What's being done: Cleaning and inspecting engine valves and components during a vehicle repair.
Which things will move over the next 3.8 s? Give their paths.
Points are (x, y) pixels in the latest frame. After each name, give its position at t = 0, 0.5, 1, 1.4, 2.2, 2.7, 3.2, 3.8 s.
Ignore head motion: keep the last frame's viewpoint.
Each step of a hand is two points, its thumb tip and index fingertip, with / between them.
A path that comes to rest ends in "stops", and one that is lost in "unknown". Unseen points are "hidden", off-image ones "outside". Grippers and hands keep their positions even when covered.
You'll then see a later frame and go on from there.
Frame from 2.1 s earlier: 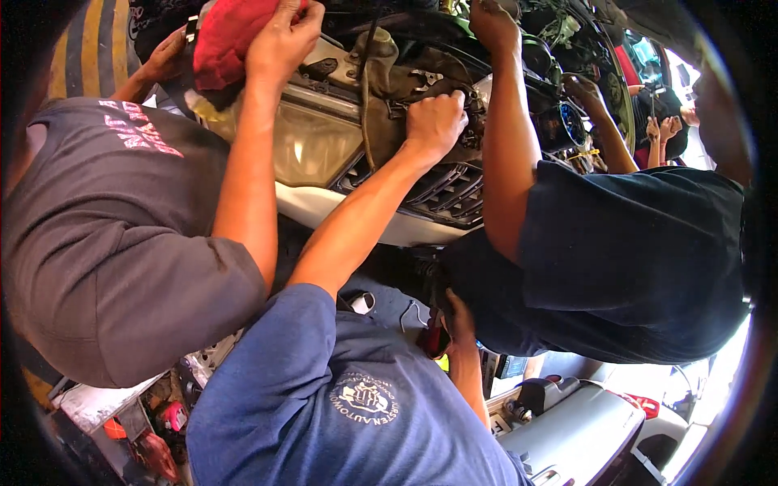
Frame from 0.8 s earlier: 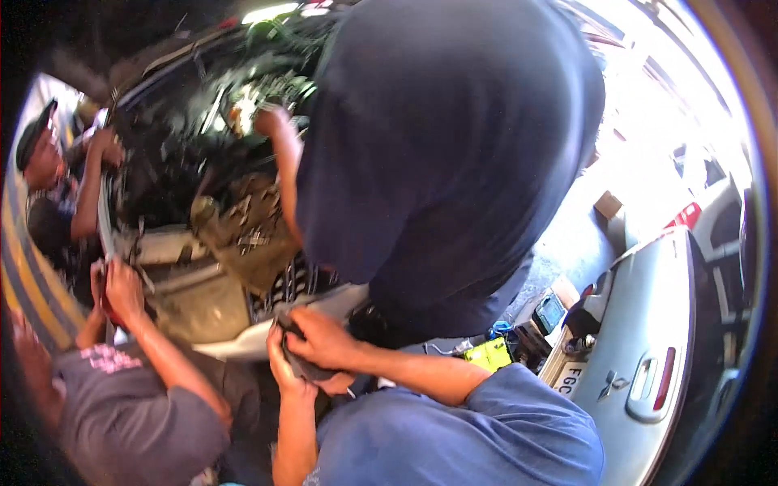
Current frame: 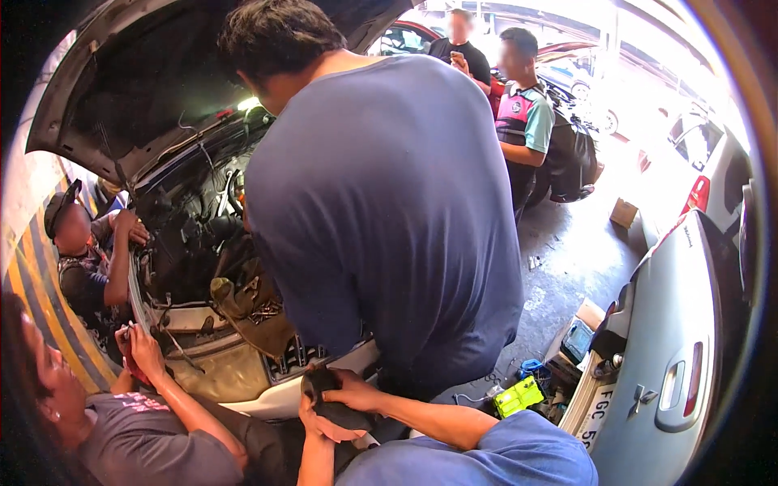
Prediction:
red, black and tan layered rag: (328, 403) (336, 405) (324, 405) (306, 405) (330, 413) (340, 405) (342, 414) (358, 421)
small metal rocker arm: hidden hidden hidden (297, 413) (303, 396) (306, 402) (298, 408) (313, 409)
left hand: (303, 389)/(315, 370) (339, 417)/(315, 402) (323, 415)/(306, 403) (311, 413)/(300, 399) (309, 407)/(308, 387) (316, 404)/(305, 391) (290, 409)/(291, 397) (305, 408)/(312, 399)
right hand: (320, 398)/(313, 385) (329, 392)/(326, 388) (319, 400)/(313, 390) (309, 398)/(293, 371) (315, 392)/(310, 388) (329, 384)/(316, 382) (336, 401)/(323, 392) (339, 400)/(317, 409)

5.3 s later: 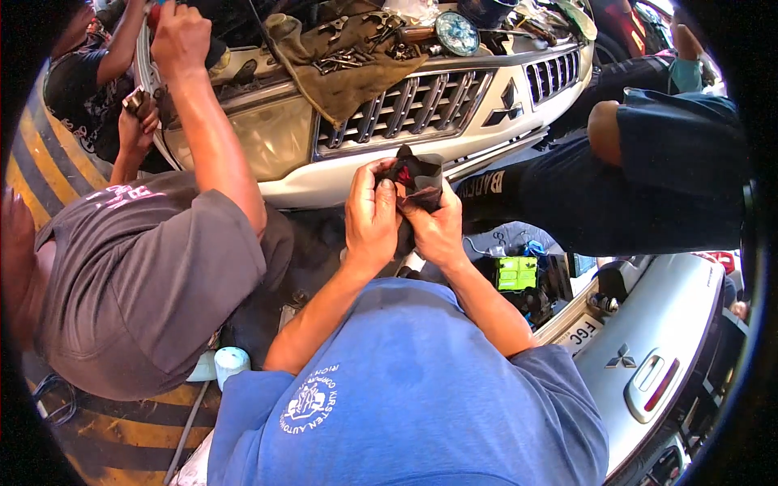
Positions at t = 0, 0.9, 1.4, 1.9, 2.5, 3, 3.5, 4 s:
red, black and tan layered rag: (413, 185) (407, 197) (419, 189) (411, 194) (433, 183) (408, 194) (423, 193) (433, 195)
small metal rocker arm: (388, 180) (386, 207) (395, 205) (378, 208) (387, 211) (386, 201) stops
left hand: (390, 182)/(395, 167) (368, 187)/(388, 176) (380, 193)/(394, 189) (375, 191)/(401, 195) (378, 195)/(397, 205) (373, 190)/(401, 185) (406, 193)/(400, 159) (413, 209)/(369, 159)
right hand: (402, 196)/(405, 181) (401, 209)/(398, 178) (403, 186)/(410, 176) (403, 210)/(402, 180) (438, 148)/(427, 158) (404, 171)/(402, 174) (423, 192)/(405, 184) (440, 197)/(428, 186)

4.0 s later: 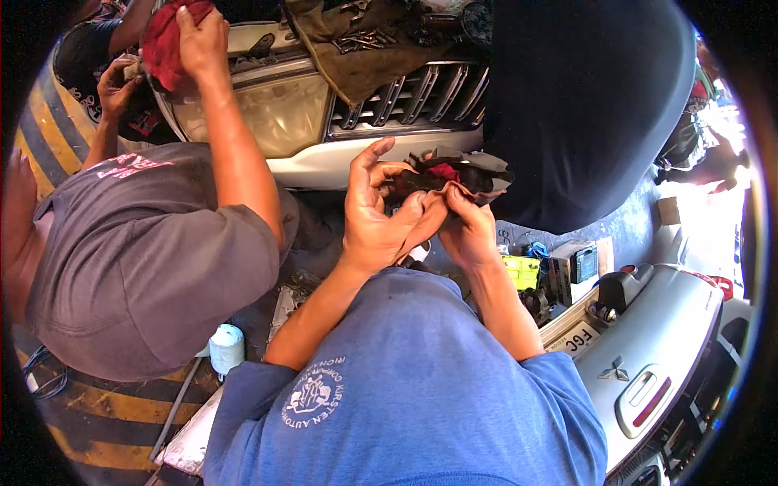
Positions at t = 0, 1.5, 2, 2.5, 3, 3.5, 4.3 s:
red, black and tan layered rag: (447, 185) (425, 189) (433, 195) (442, 217) (432, 161) (454, 162) (442, 198)
small metal rocker arm: (401, 185) (399, 197) (403, 189) (438, 184) (442, 157) (445, 133) (429, 164)
left hand: (427, 196)/(386, 141) (386, 190)/(408, 167) (388, 183)/(401, 160) (393, 188)/(416, 159) (396, 163)/(425, 153) (423, 217)/(457, 209) (426, 188)/(418, 153)
right hand: (455, 187)/(443, 174) (416, 193)/(415, 167) (447, 160)/(424, 154) (448, 177)/(438, 169) (426, 165)/(434, 140) (454, 130)/(453, 125) (439, 169)/(436, 147)

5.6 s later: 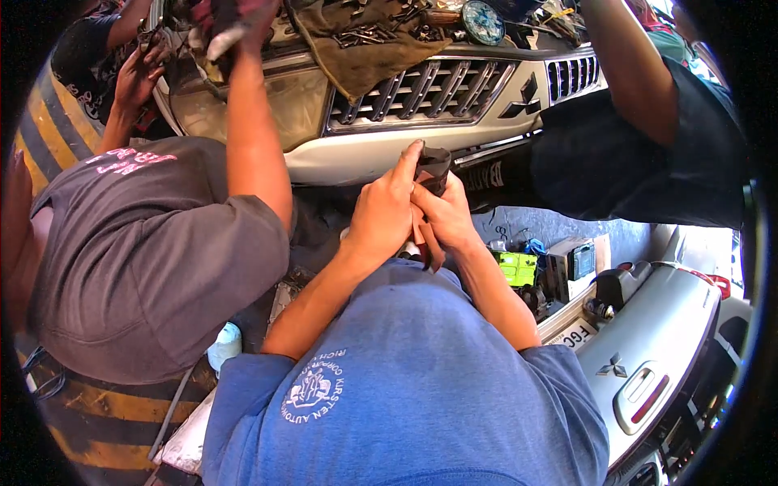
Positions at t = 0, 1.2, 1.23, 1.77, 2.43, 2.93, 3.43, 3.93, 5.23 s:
red, black and tan layered rag: (429, 192) (459, 187) (453, 187) (429, 167) (429, 164) (408, 157) (411, 155) (381, 175) (432, 214)
small metal rocker arm: hidden (400, 190) (404, 190) (409, 210) (412, 212) (395, 199) (380, 188) hidden (413, 182)
left hand: (411, 189)/(414, 148) (385, 180)/(415, 188) (386, 181)/(416, 192) (397, 189)/(414, 212) (404, 192)/(410, 205) (398, 172)/(405, 183) (368, 164)/(378, 191) (362, 172)/(387, 170) (377, 168)/(392, 135)
right hand: (410, 182)/(408, 173) (483, 146)/(445, 144) (476, 146)/(442, 145) (419, 145)/(416, 146) (419, 138)/(417, 137) (398, 126)/(399, 127) (403, 120)/(400, 125) (379, 161)/(378, 143) (430, 174)/(420, 170)

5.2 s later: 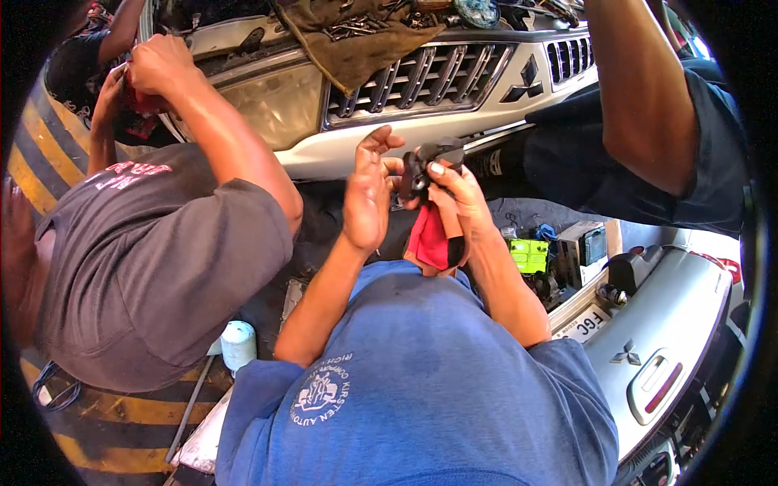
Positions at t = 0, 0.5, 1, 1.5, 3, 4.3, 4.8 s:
red, black and tan layered rag: (436, 207) (440, 187) (422, 181) (420, 192) (404, 204) (391, 164) (400, 147)
small metal rocker arm: (415, 174) (413, 156) (404, 158) (404, 163) (395, 166) (377, 172) (396, 168)
left hand: (375, 162)/(389, 127) (425, 171)/(413, 135) (411, 169)/(415, 159) (402, 180)/(413, 169) (377, 162)/(388, 162) (376, 169)/(382, 154) (396, 174)/(390, 148)
right hand: (431, 165)/(421, 161) (439, 152)/(437, 139) (418, 164)/(411, 135) (423, 144)/(415, 158) (404, 175)/(406, 162) (403, 165)/(387, 139) (408, 146)/(407, 142)

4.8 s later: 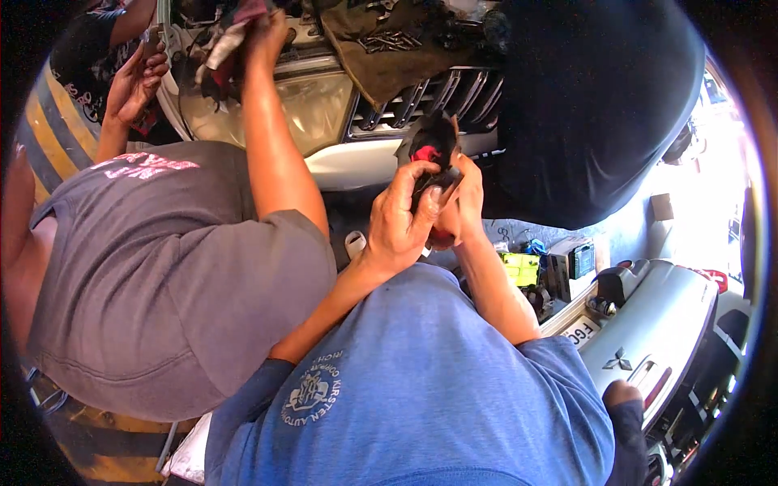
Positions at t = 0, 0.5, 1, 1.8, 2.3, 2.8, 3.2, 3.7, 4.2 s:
red, black and tan layered rag: (432, 164) (439, 171) (443, 170) (470, 182) (465, 174) (438, 188) (445, 175) (453, 190) (463, 174)
small metal rocker arm: (435, 185) (424, 179) (421, 177) (456, 162) (432, 171) hidden hidden hidden hidden
left hand: (435, 191)/(429, 165) (434, 191)/(424, 152) (434, 181)/(427, 158) (447, 175)/(446, 156) (443, 181)/(439, 162) (439, 194)/(427, 193) (467, 194)/(462, 160) (468, 203)/(467, 167) (461, 202)/(465, 188)
right hand: (441, 165)/(437, 160) (452, 184)/(438, 147) (456, 160)/(436, 145) (468, 165)/(462, 164) (483, 163)/(468, 151) (443, 186)/(454, 157) (452, 174)/(444, 158) (451, 199)/(455, 162) (469, 172)/(462, 158)

